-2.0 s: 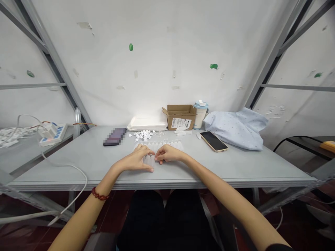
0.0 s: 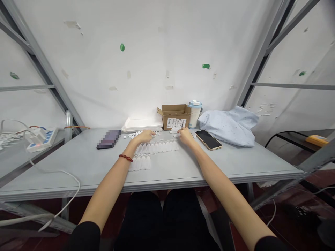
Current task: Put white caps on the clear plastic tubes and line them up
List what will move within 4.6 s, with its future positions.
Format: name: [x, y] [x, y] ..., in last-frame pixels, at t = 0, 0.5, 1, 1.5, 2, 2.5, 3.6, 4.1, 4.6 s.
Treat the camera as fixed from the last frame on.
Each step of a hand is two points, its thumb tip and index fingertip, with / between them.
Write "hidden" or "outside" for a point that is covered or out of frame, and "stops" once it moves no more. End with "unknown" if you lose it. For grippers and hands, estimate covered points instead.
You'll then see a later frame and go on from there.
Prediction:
clear plastic tube: [177, 134] [178, 133] [173, 134] [163, 134] stops
small white cap: hidden [149, 131] [149, 131] [156, 133] [159, 132] [160, 131] stops
left hand: [150, 138]/[156, 136] [147, 132]/[151, 130] [146, 132]/[152, 128] [155, 133]/[158, 134] [158, 134]/[160, 135] [159, 134]/[161, 134] [159, 135]/[160, 135] [160, 134]/[160, 135] [160, 136]/[162, 132]
right hand: [181, 136]/[177, 133] [181, 136]/[177, 134] [173, 135]/[171, 132] [164, 137]/[163, 132] [162, 140]/[161, 134] [163, 140]/[161, 134] [163, 140]/[161, 136] stops

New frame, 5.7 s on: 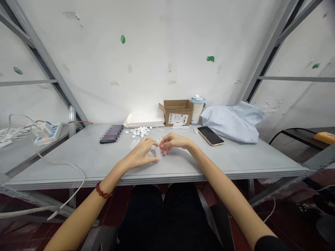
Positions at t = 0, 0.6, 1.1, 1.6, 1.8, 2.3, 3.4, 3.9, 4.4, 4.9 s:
clear plastic tube: hidden hidden hidden hidden hidden [179, 128] [179, 128] [178, 128] [177, 128] [160, 130]
left hand: [159, 160]/[159, 149] [157, 163]/[157, 154] [156, 163]/[157, 153] [155, 162]/[156, 153] [156, 163]/[156, 153] [154, 131]/[156, 133] [149, 126]/[154, 126] [147, 127]/[150, 127] [150, 129]/[151, 132] [155, 130]/[153, 130]
right hand: [161, 148]/[160, 149] [160, 154]/[158, 153] [159, 154]/[157, 154] [162, 147]/[160, 148] [167, 139]/[165, 139] [183, 129]/[179, 126] [183, 133]/[177, 128] [180, 132]/[178, 127] [179, 131]/[177, 129] [160, 132]/[161, 131]

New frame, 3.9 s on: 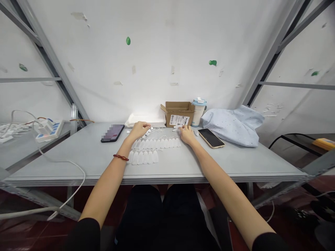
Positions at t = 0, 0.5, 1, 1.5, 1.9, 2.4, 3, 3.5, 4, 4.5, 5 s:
clear plastic tube: [179, 130] [178, 130] [161, 130] [163, 131] stops
small white cap: [151, 128] [152, 129] [156, 129] [159, 128] [161, 127] [161, 127] [162, 127] stops
left hand: [149, 127]/[151, 128] [152, 129]/[152, 133] [157, 131]/[155, 130] [159, 129]/[160, 129] [160, 130]/[161, 126] [161, 130]/[162, 127] [159, 129]/[162, 131] [160, 130]/[163, 132] [159, 129]/[163, 127] stops
right hand: [181, 133]/[179, 128] [180, 132]/[178, 130] [162, 133]/[162, 132] [163, 133]/[164, 132] [162, 134]/[163, 131] [163, 135]/[163, 132] [163, 135]/[163, 130] [163, 135]/[162, 126] [163, 135]/[163, 128] stops

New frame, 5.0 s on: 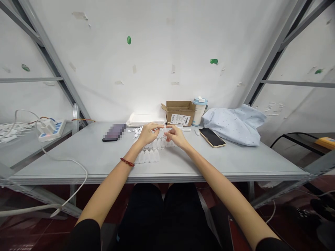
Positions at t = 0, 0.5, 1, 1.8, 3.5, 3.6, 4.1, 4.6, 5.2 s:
clear plastic tube: [165, 130] [166, 130] [166, 131] [163, 154] stops
clear plastic tube: hidden hidden hidden hidden hidden hidden [179, 128] [177, 127] [163, 130]
small white cap: hidden hidden hidden hidden hidden hidden [151, 127] [149, 121] [159, 128]
left hand: [159, 129]/[165, 129] [160, 129]/[164, 130] [167, 136]/[167, 127] [165, 162]/[164, 151] unknown
right hand: [165, 133]/[165, 128] [165, 132]/[166, 128] [165, 133]/[167, 128] [166, 150]/[166, 153] [181, 130]/[176, 128] [182, 130]/[176, 127] [184, 132]/[179, 129] [180, 131]/[177, 125] [164, 134]/[163, 129]

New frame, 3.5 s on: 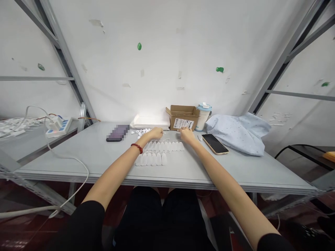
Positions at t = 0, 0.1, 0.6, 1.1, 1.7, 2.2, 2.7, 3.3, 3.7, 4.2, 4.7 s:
clear plastic tube: hidden hidden [182, 132] [180, 131] [166, 133] [167, 134] [168, 134] [168, 134] [169, 134] [169, 136] [173, 140]
small white cap: hidden hidden [155, 130] [153, 124] [163, 131] [165, 132] [167, 131] [167, 131] [169, 130] hidden hidden
right hand: [184, 134]/[179, 132] [185, 135]/[179, 131] [187, 137]/[182, 133] [183, 135]/[180, 130] [167, 138]/[166, 132] [167, 139]/[165, 136] [168, 138]/[165, 133] [167, 136]/[165, 133] [169, 134]/[167, 132] [168, 135]/[167, 134] [173, 139]/[174, 141]

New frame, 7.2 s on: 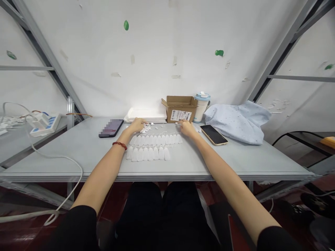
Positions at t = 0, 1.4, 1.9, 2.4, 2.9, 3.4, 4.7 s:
clear plastic tube: [178, 124] [163, 126] [161, 124] [161, 127] stops
small white cap: [146, 123] [158, 125] [157, 122] [158, 125] stops
left hand: [142, 127]/[148, 127] [160, 127]/[159, 126] [158, 122]/[156, 123] [159, 126]/[157, 126] [160, 127]/[159, 126] [159, 123]/[159, 126] [161, 125]/[160, 132]
right hand: [182, 126]/[177, 124] [163, 129]/[161, 126] [163, 129]/[161, 126] [162, 130]/[159, 127] [162, 131]/[157, 125] [162, 131]/[158, 125] [161, 130]/[160, 128]

